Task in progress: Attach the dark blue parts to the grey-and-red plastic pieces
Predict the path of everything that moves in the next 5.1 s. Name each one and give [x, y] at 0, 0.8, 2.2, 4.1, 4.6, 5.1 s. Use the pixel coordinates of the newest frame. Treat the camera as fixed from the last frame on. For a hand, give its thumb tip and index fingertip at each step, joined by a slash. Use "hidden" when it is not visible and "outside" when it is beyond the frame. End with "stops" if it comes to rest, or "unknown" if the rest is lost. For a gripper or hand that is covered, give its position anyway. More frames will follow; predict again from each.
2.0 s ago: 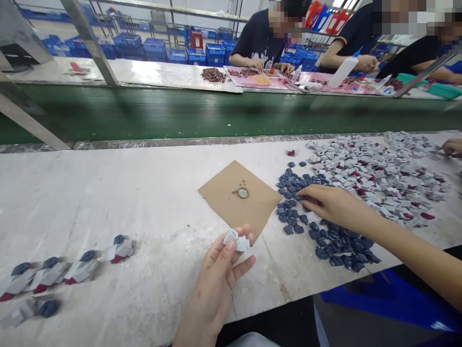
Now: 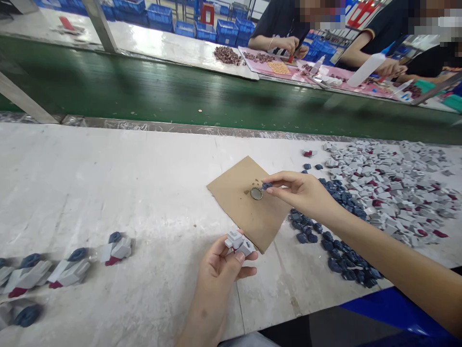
grey-and-red plastic piece: [240, 244] [238, 249] [233, 252] hidden hidden hidden
dark blue part: [266, 186] [260, 189] [242, 241] hidden hidden hidden
grey-and-red plastic piece: hidden hidden hidden [447, 192] [356, 210] [227, 235]
left hand: [244, 248]/[242, 232] [250, 251]/[239, 245] [244, 256]/[236, 249] unknown
right hand: [269, 189]/[262, 184] [263, 192]/[256, 187] [250, 248]/[238, 248] [453, 186]/[448, 186] [361, 218]/[337, 193] [325, 199]/[315, 196]

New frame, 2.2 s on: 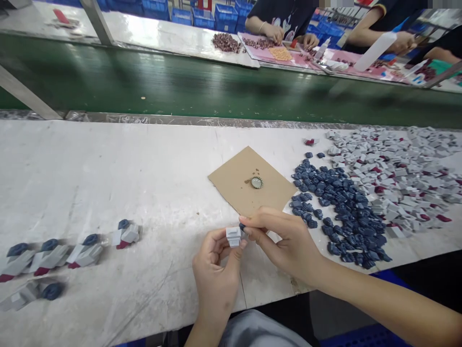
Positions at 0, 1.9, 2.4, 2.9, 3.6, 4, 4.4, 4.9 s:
grey-and-red plastic piece: [234, 236] hidden hidden hidden [104, 264] stops
dark blue part: [243, 227] hidden hidden hidden [122, 258] stops
grey-and-red plastic piece: hidden [449, 176] [354, 195] [227, 219] [224, 220] [223, 220] [222, 216] [218, 216]
dark blue part: hidden hidden hidden hidden hidden hidden [286, 238] [283, 216]
right hand: [249, 230]/[238, 231] [456, 170]/[451, 170] [356, 198]/[334, 176] [325, 187]/[315, 184] [314, 194]/[325, 198] [277, 240]/[275, 241] [287, 242]/[281, 249] [281, 223]/[265, 207]

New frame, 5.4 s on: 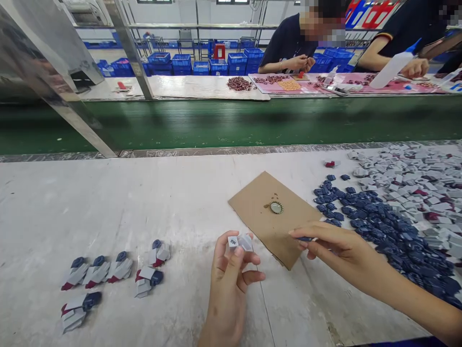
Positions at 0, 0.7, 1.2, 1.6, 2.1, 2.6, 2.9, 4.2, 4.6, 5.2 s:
grey-and-red plastic piece: [240, 243] [246, 245] [244, 249] [248, 251] [248, 250] [247, 254] [248, 255] hidden hidden hidden
dark blue part: [305, 239] [294, 227] [283, 200] [275, 207] [276, 222] [267, 240] [264, 244] hidden hidden hidden
left hand: [239, 242]/[236, 235] [249, 248]/[240, 235] [254, 249]/[242, 244] [256, 249]/[243, 246] [259, 251]/[245, 253] [260, 255]/[249, 253] [263, 256]/[249, 257] unknown
right hand: [305, 240]/[288, 237] [294, 231]/[290, 228] [291, 205]/[277, 193] [282, 207]/[277, 210] [274, 219]/[271, 219] [269, 241]/[263, 237] [270, 245]/[262, 240] outside [440, 213]/[449, 220] outside/[442, 205]

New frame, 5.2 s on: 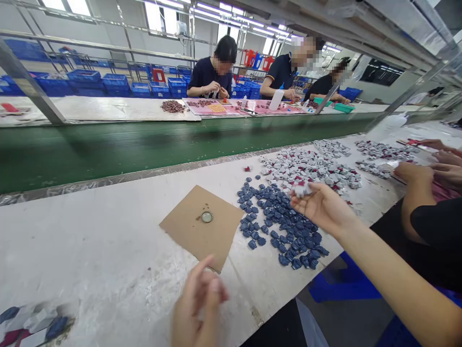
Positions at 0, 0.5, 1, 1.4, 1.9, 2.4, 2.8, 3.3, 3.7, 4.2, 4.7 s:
grey-and-red plastic piece: [301, 191] [226, 255] [189, 263] [154, 283] [162, 283] [164, 283] [166, 287] [162, 291] [162, 291] [165, 288] [175, 290]
dark blue part: hidden hidden hidden [243, 215] [210, 212] [199, 217] [181, 244] [166, 269] [162, 280] [178, 273] [186, 281]
left hand: [217, 276]/[217, 262] [221, 256]/[233, 252] [191, 262]/[194, 255] [152, 283]/[163, 279] [162, 282]/[171, 279] [164, 283]/[171, 281] [173, 286]/[173, 276] [172, 288]/[170, 277] [174, 287]/[174, 277] [175, 283]/[178, 276] [185, 289]/[185, 277]
right hand: [306, 183]/[295, 190] [245, 272]/[225, 266] [249, 229]/[247, 219] [246, 217]/[243, 219] [214, 212]/[207, 212] [204, 218]/[198, 220] [180, 245]/[176, 236] [168, 272]/[164, 265] [169, 276]/[158, 284] [166, 238]/[155, 239] [140, 243]/[141, 286]

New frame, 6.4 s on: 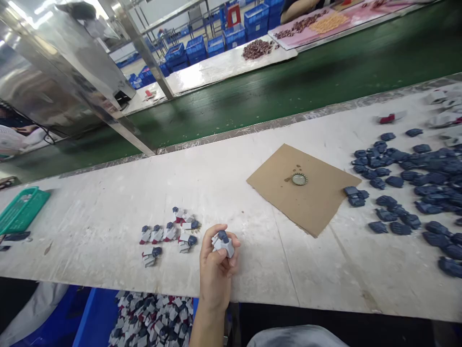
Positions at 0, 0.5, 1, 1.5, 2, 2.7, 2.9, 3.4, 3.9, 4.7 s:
grey-and-red plastic piece: [222, 246] [225, 244] [285, 246] [302, 259] [303, 275] [210, 209] stops
dark blue part: [223, 236] [227, 235] [312, 257] [321, 270] [324, 288] [206, 202] stops
grey-and-red plastic piece: hidden hidden [280, 201] [294, 219] [290, 232] [297, 215] [291, 224] [296, 219] [294, 223] [269, 225]
left hand: [228, 246]/[225, 230] [225, 237]/[225, 223] [302, 239]/[298, 240] [295, 246]/[310, 247] [305, 264]/[316, 263] [231, 216]/[213, 203] [270, 225]/[278, 228] [298, 225]/[291, 211] [304, 223]/[281, 207] [279, 225]/[272, 224]

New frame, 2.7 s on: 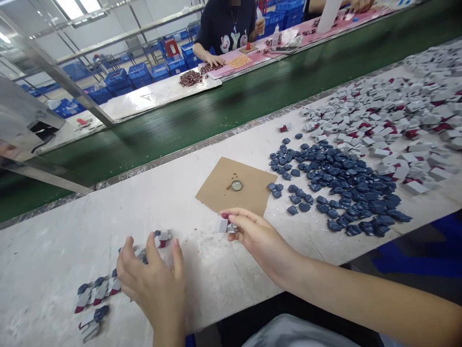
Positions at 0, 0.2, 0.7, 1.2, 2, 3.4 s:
grey-and-red plastic piece: [227, 225] [221, 236] [230, 227] [232, 231] [211, 240] [212, 244]
dark blue part: hidden hidden hidden hidden [232, 186] [214, 229]
left hand: [178, 243]/[158, 235] [204, 242]/[219, 241] [229, 233]/[228, 220] [235, 229]/[223, 219] [216, 238]/[216, 238] [223, 240]/[214, 240]
right hand: [228, 216]/[220, 219] [230, 240]/[220, 235] [254, 230]/[242, 217] [304, 191]/[300, 177] [235, 182]/[231, 185] [219, 230]/[210, 231]

